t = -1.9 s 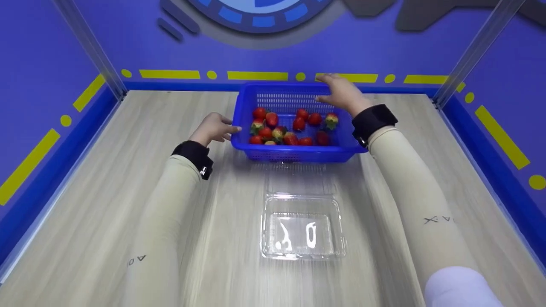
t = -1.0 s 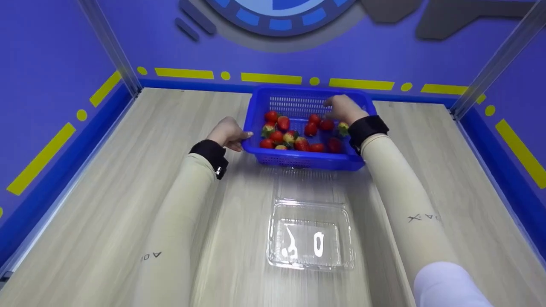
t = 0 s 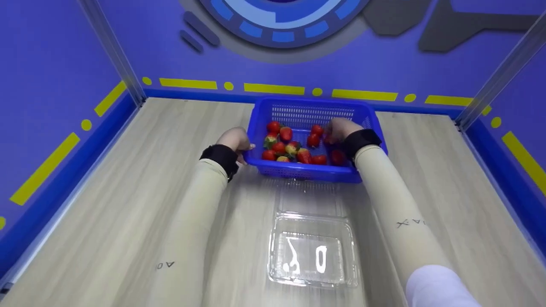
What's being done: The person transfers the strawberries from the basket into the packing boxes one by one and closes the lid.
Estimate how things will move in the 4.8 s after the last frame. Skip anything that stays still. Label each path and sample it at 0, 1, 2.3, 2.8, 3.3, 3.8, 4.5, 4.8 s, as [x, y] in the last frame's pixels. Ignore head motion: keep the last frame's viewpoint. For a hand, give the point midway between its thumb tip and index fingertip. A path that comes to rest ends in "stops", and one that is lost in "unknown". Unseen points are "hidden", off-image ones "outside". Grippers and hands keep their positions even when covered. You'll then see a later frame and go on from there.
red cherry-like fruit with thin stem: [328, 138] [330, 121] [338, 149] [328, 219] [321, 253] stops
left hand: [255, 153] [253, 153] [261, 191] [271, 236] [274, 246] [275, 252] stops
right hand: [332, 146] [334, 127] [336, 155] [328, 224] [321, 258] stops

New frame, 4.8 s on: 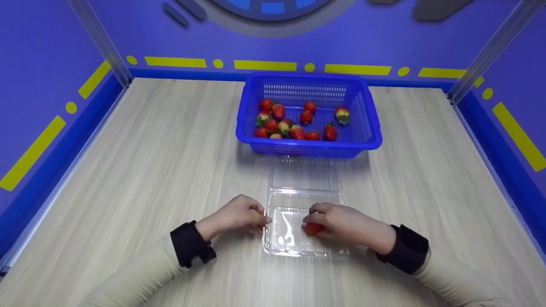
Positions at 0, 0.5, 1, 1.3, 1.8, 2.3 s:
left hand: [270, 226] [270, 222] [263, 216] [262, 214] [249, 170] [239, 92]
right hand: [314, 231] [311, 231] [311, 235] [312, 234] [326, 192] [340, 86]

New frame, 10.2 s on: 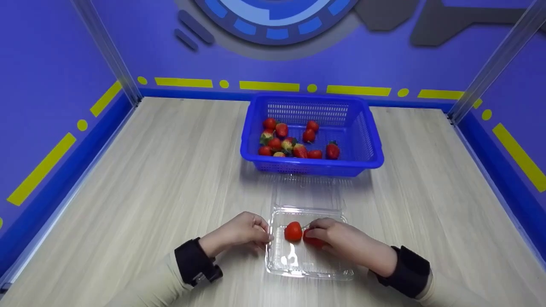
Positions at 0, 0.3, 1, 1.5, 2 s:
left hand: [273, 243] [274, 243] [275, 240] [258, 190] unknown
right hand: [317, 243] [316, 242] [318, 245] [331, 223] unknown

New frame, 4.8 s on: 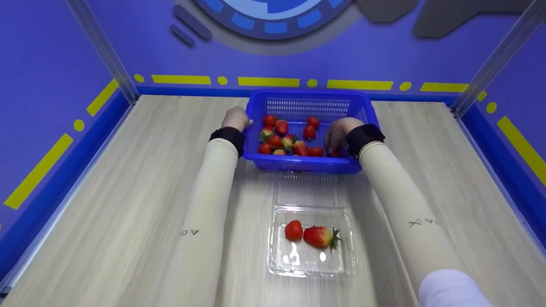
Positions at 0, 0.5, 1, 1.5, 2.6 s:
red strawberry with green leaves: [334, 152] [335, 152] [338, 151] [336, 141] hidden

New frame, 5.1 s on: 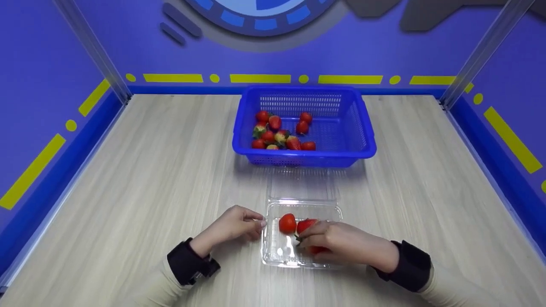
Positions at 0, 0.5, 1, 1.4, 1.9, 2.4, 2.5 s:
left hand: [269, 225] [269, 230] [270, 229] [262, 207] [240, 127] [236, 84] unknown
right hand: [310, 254] [311, 253] [309, 253] [312, 248] [319, 165] [318, 97] unknown

